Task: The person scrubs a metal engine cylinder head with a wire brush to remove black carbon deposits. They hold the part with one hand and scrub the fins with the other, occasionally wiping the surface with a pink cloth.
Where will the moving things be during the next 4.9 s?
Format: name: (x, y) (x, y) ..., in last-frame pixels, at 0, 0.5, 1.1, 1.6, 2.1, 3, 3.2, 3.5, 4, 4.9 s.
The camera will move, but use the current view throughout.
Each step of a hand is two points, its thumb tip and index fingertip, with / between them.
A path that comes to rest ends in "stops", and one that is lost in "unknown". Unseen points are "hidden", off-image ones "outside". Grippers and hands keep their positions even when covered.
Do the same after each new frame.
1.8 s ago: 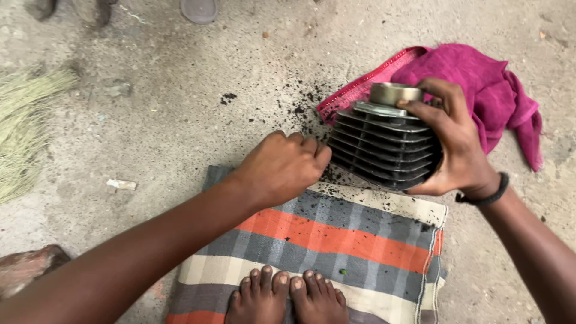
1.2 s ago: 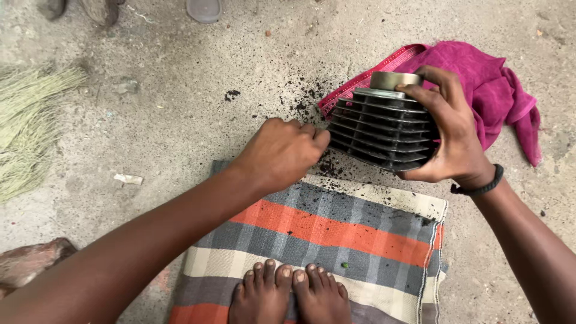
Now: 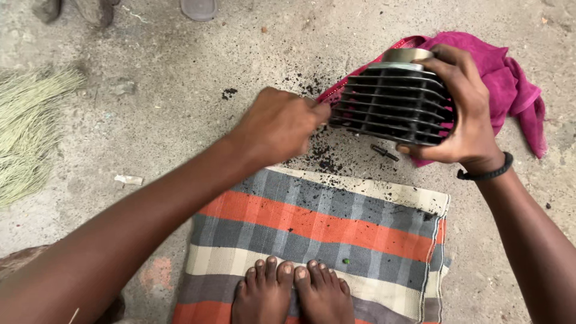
black finned engine cylinder: (394, 101) (392, 99) (382, 105) (382, 106) (384, 103) (389, 117) (392, 114) (396, 117) (397, 115) (393, 120)
small dark metal scraping tool: (335, 110) hidden hidden hidden hidden (311, 113) (300, 123) (316, 126) (346, 127) (341, 150)
left hand: (288, 124)/(310, 114) (295, 122)/(317, 116) (289, 118)/(322, 121) (282, 124)/(302, 124) (296, 117)/(310, 124) (278, 109)/(286, 117) (278, 121)/(276, 122) (288, 126)/(294, 124) (305, 132)/(318, 123) (307, 142)/(310, 138)
right hand: (405, 145)/(423, 67) (399, 146)/(413, 65) (391, 156)/(399, 71) (387, 155)/(397, 71) (388, 152)/(397, 70) (399, 162)/(415, 84) (400, 152)/(424, 80) (405, 157)/(431, 80) (406, 158)/(431, 80) (403, 164)/(421, 89)

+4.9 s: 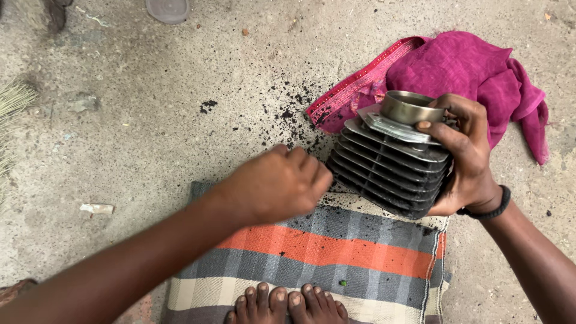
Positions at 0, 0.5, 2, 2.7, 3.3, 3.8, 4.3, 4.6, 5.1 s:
black finned engine cylinder: (393, 156) (384, 150) (379, 141) (375, 146) (377, 147) (377, 149) (375, 143) (385, 140) (386, 139)
small dark metal scraping tool: (337, 184) hidden (364, 183) hidden hidden hidden hidden hidden hidden
left hand: (299, 176)/(302, 171) (303, 186)/(297, 184) (319, 188)/(328, 191) (316, 183)/(317, 178) (330, 189)/(323, 192) (330, 188)/(332, 187) (325, 190)/(325, 188) (324, 190)/(327, 184) (322, 186)/(311, 184)
right hand: (403, 203)/(425, 125) (394, 196)/(408, 121) (393, 191)/(387, 102) (394, 193)/(388, 107) (395, 197)/(385, 109) (395, 195)/(385, 110) (391, 192)/(385, 106) (396, 183)/(401, 101) (398, 184)/(407, 99)

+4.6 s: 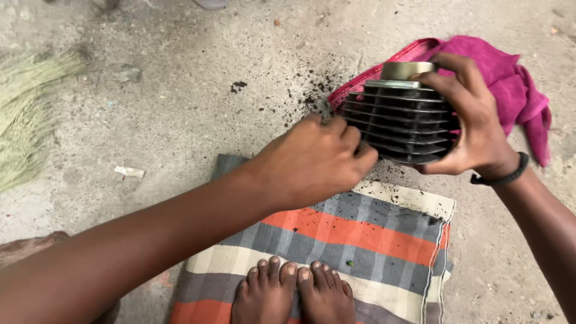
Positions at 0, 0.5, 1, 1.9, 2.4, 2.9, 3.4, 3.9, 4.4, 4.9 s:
black finned engine cylinder: (400, 115) (401, 114) (390, 119) (387, 120) (389, 115) (388, 118) (395, 113) stops
small dark metal scraping tool: hidden hidden hidden hidden (407, 178) hidden hidden hidden (370, 165) (365, 144)
left hand: (340, 156)/(344, 150) (339, 152)/(329, 149) (346, 165)/(335, 161) (327, 160)/(323, 153) (356, 168)/(357, 165) (334, 165)/(330, 160) (326, 150)/(337, 144) (346, 162)/(340, 168) (332, 163)/(330, 156) (325, 140)/(325, 134)
right hand: (408, 158)/(418, 77) (409, 158)/(424, 77) (406, 166)/(407, 83) (402, 168)/(405, 83) (402, 163)/(405, 78) (400, 165)/(402, 83) (407, 156)/(415, 77) stops

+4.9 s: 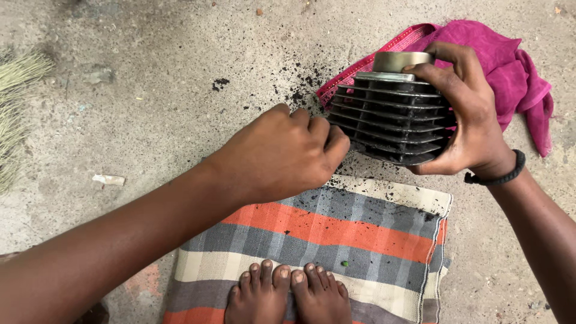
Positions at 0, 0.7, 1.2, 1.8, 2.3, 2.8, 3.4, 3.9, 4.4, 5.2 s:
black finned engine cylinder: (392, 112) (380, 126) (378, 124) (371, 119) (368, 125) (373, 121) (361, 124) (360, 122) (359, 118) (359, 125)
small dark metal scraping tool: (356, 146) (331, 171) (357, 180) (392, 192) (374, 172) (356, 154) (335, 152) (321, 151) (298, 142) (308, 150)
left hand: (313, 142)/(313, 135) (283, 166)/(296, 172) (304, 156)/(304, 146) (341, 194)/(338, 190) (304, 165)/(306, 153) (315, 174)/(320, 159) (294, 159)/(289, 151) (286, 150)/(286, 140) (268, 149)/(266, 141) (302, 160)/(290, 168)
right hand: (404, 157)/(413, 71) (393, 177)/(393, 92) (391, 174)/(390, 87) (385, 168)/(381, 81) (380, 169)/(370, 87) (386, 165)/(379, 82) (375, 166)/(365, 89) (373, 167)/(368, 89) (369, 165)/(368, 82) (370, 167)/(363, 92)

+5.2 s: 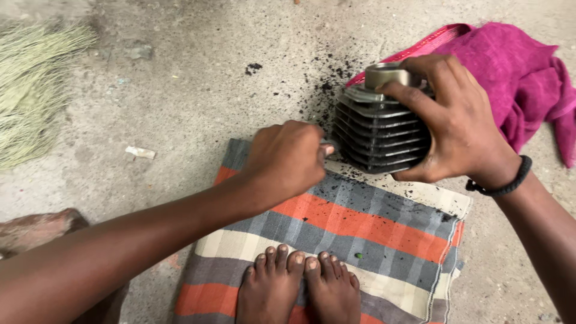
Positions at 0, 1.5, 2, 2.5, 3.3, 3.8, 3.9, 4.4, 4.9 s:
black finned engine cylinder: (382, 121) (381, 122) (380, 122) (384, 123) (386, 120) (390, 117) (389, 106) (409, 91) (412, 88)
small dark metal scraping tool: (328, 143) (335, 145) (345, 155) (353, 158) (346, 145) (333, 168) (317, 148) (376, 126) hidden
left hand: (321, 153)/(308, 160) (335, 152)/(323, 162) (336, 165)/(320, 171) (353, 168)/(333, 168) (346, 152)/(330, 148) (327, 176)/(311, 178) (318, 162)/(307, 159) (333, 127)/(348, 116) (340, 112)/(353, 98)
right hand: (389, 164)/(390, 88) (384, 166)/(385, 91) (390, 164)/(387, 90) (392, 165)/(391, 91) (391, 163)/(397, 89) (393, 164)/(399, 80) (401, 155)/(402, 68) (416, 140)/(415, 48) (420, 138)/(424, 47)

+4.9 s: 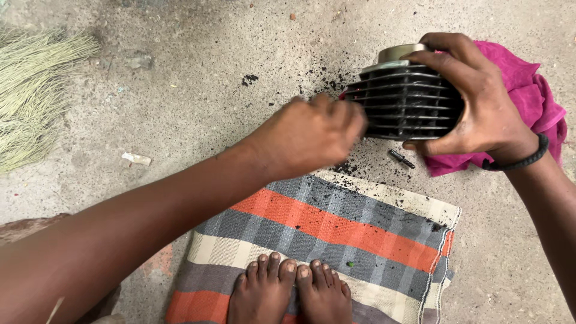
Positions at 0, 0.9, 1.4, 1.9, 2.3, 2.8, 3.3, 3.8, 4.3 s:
black finned engine cylinder: (402, 95) (395, 101) (392, 103) (397, 98) (395, 103) (391, 108) stops
left hand: (337, 116)/(349, 103) (335, 133)/(345, 122) (321, 144)/(327, 139) (343, 138)/(348, 134) (321, 143)/(319, 148) (323, 136)/(322, 141) (336, 143)/(337, 144) (307, 130)/(310, 132) (319, 130)/(312, 138)
right hand: (410, 141)/(412, 59) (406, 149)/(404, 66) (402, 152)/(400, 70) (410, 140)/(403, 64) (403, 151)/(400, 70) (400, 155)/(394, 71) (400, 152)/(388, 74) (398, 153)/(395, 75) (401, 147)/(393, 75)

